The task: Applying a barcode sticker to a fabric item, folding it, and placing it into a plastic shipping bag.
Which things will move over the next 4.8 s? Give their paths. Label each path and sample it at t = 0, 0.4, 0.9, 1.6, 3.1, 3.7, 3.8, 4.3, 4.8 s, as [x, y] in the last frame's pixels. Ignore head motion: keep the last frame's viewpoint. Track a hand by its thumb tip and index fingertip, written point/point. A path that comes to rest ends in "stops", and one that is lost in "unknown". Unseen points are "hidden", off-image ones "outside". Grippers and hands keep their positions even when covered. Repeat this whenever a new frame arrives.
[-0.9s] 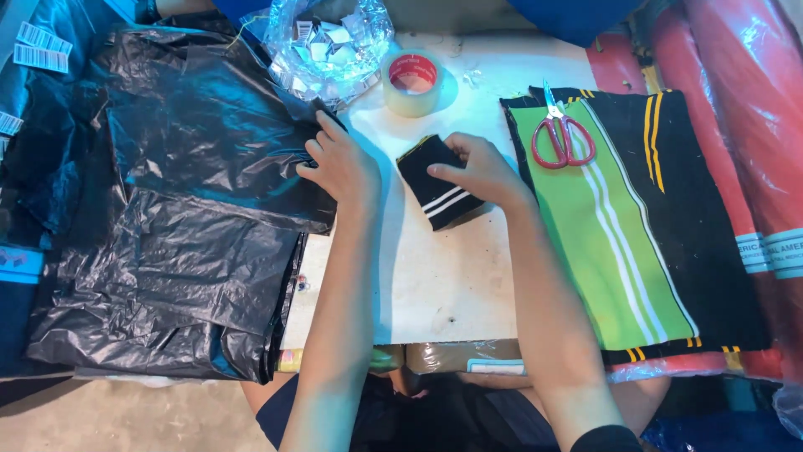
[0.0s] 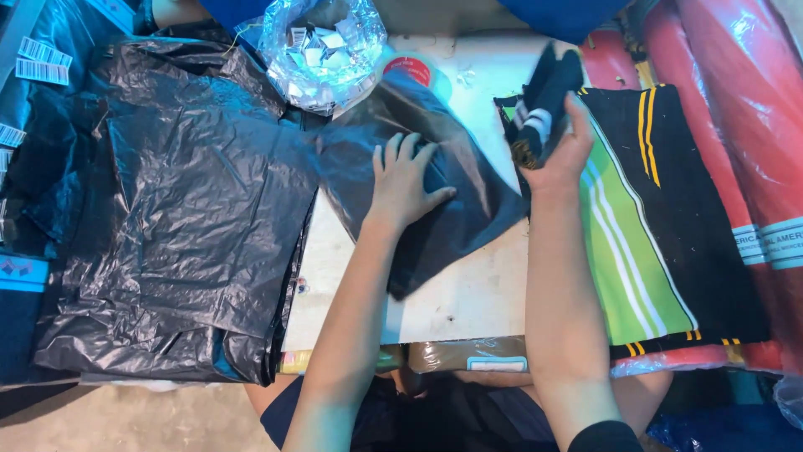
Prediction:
folded black fabric with white stripes: [543, 107] [486, 123] [489, 134] [442, 153] [429, 169] [431, 169] [433, 169] [439, 171] [439, 172]
small black plastic bag: [420, 182] [410, 219] [408, 217] [425, 193] [426, 185] [432, 188] [431, 188] stops
left hand: [450, 192]/[433, 148] [453, 198]/[450, 180] [450, 154]/[441, 122] [369, 156]/[361, 137] [357, 151]/[351, 157] [398, 171]/[406, 134] [401, 170]/[409, 132] [408, 174]/[415, 134] [421, 157]/[432, 135]
right hand: [567, 94]/[553, 88] [505, 109]/[502, 96] [509, 117]/[503, 110] [438, 135]/[459, 115] [488, 144]/[494, 144] [483, 129]/[497, 111] [470, 131]/[485, 108] [460, 132]/[474, 109] [448, 154]/[438, 133]

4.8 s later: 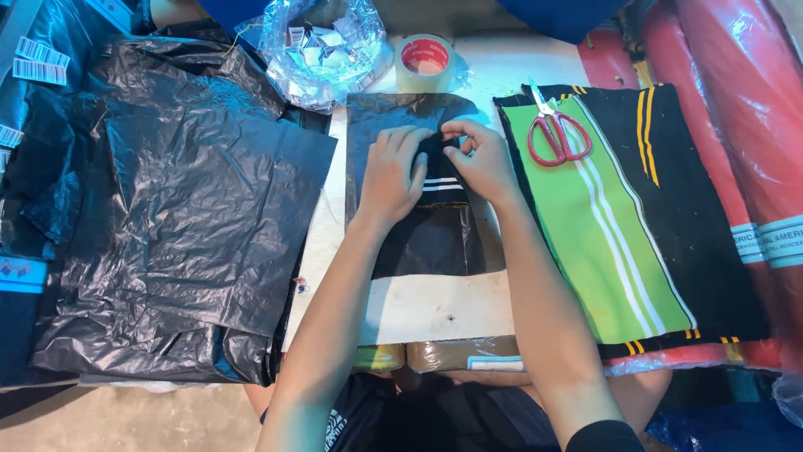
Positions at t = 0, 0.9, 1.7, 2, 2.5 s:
small black plastic bag: [427, 187] [435, 185] [430, 183] [451, 185] [460, 181]
left hand: [423, 154]/[434, 132] [381, 148]/[375, 125] [354, 140]/[345, 122] [372, 130]/[364, 97] [456, 180]/[448, 136]
right hand: [449, 151]/[440, 130] [499, 102]/[511, 92] [442, 160]/[438, 134] [441, 162]/[438, 136] [487, 135]/[476, 121]

